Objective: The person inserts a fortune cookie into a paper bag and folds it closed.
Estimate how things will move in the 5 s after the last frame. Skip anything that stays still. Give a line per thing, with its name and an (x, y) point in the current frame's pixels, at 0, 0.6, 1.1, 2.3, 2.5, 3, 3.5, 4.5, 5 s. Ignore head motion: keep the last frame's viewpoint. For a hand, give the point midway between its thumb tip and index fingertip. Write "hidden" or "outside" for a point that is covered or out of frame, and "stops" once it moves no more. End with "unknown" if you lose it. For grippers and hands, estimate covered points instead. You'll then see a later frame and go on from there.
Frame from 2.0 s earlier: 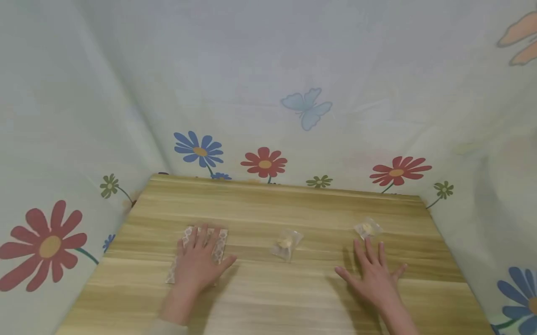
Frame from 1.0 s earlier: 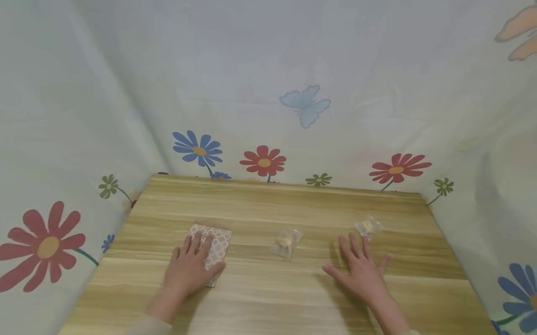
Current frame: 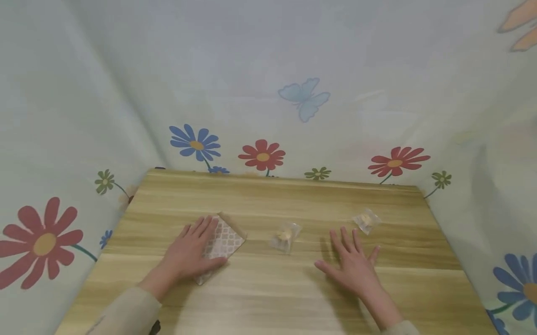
patterned paper bag: (212, 248) (210, 246) (208, 246) (205, 245) (204, 246) (203, 246) (215, 235) (245, 233) (245, 234)
left hand: (218, 237) (218, 227) (218, 231) (217, 232) (216, 230) (216, 229) (225, 223) (248, 224) (248, 224)

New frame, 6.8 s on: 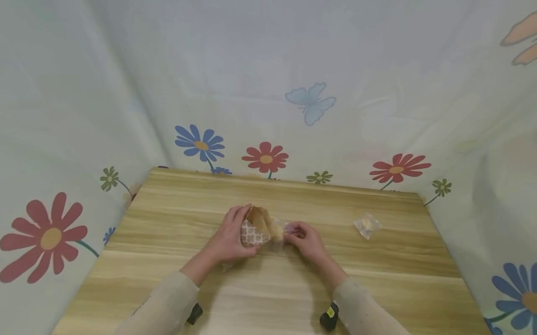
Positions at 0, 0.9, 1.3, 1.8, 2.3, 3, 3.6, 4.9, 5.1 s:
patterned paper bag: (248, 234) (241, 231) (230, 231) (225, 232) (227, 232) (242, 235) (251, 234) stops
wrapped fortune cookie: (277, 229) (266, 242) (264, 241) (263, 245) (262, 246) (284, 211) (278, 212) (269, 221) (267, 220)
left hand: (250, 225) (241, 221) (232, 222) (226, 222) (228, 223) (244, 226) (254, 226) (259, 226) (259, 225)
right hand: (281, 230) (271, 226) (263, 226) (259, 233) (258, 239) (283, 204) (273, 210) (267, 212) (270, 213)

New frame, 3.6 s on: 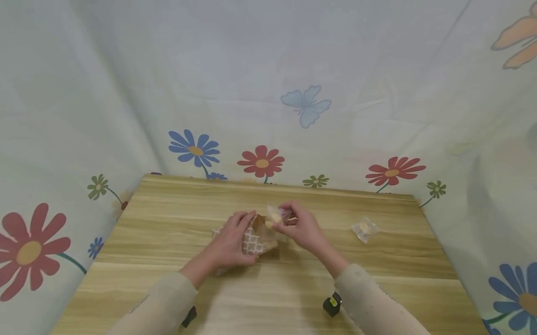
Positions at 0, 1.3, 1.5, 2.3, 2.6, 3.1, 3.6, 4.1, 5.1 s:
patterned paper bag: (248, 241) (250, 242) (251, 241) (258, 237) (258, 236) (260, 239) (259, 239) stops
wrapped fortune cookie: (276, 218) (268, 226) (266, 226) (264, 224) hidden hidden hidden hidden hidden
right hand: (271, 216) (265, 218) (267, 219) (275, 218) (295, 213) (334, 218) (365, 220) (369, 227) (353, 219)

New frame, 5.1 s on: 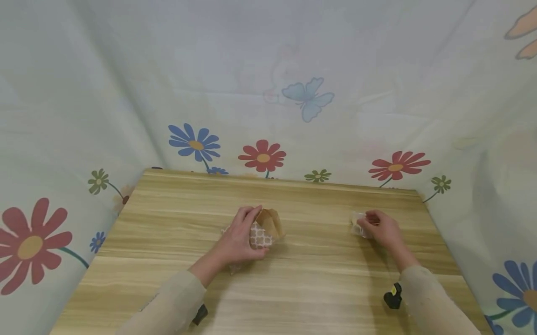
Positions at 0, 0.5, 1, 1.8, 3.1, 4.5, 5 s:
wrapped fortune cookie: (360, 224) (360, 224) (356, 226) (333, 212) (287, 219) (275, 221) (274, 222)
right hand: (355, 215) (359, 216) (351, 219) (327, 209) (281, 220) (270, 221) (269, 221)

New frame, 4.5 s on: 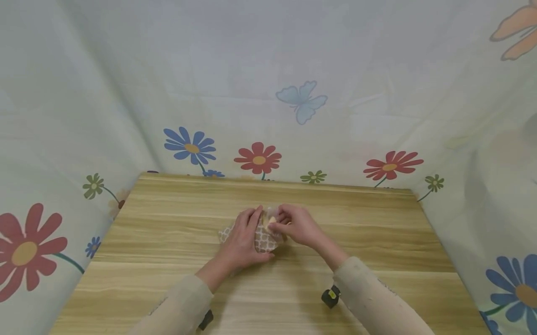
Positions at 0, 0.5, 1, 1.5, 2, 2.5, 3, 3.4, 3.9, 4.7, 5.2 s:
patterned paper bag: (256, 238) (256, 238) (258, 238) (260, 237) (260, 234) (259, 231) (259, 232) (265, 238) (268, 241) (273, 247) (275, 242)
left hand: (263, 228) (263, 228) (265, 228) (267, 226) (263, 222) (264, 217) (266, 218) (260, 218) stops
right hand: (266, 222) (265, 222) (267, 218) (267, 224) (284, 220) (276, 232) (275, 227) (279, 225) (286, 222) stops

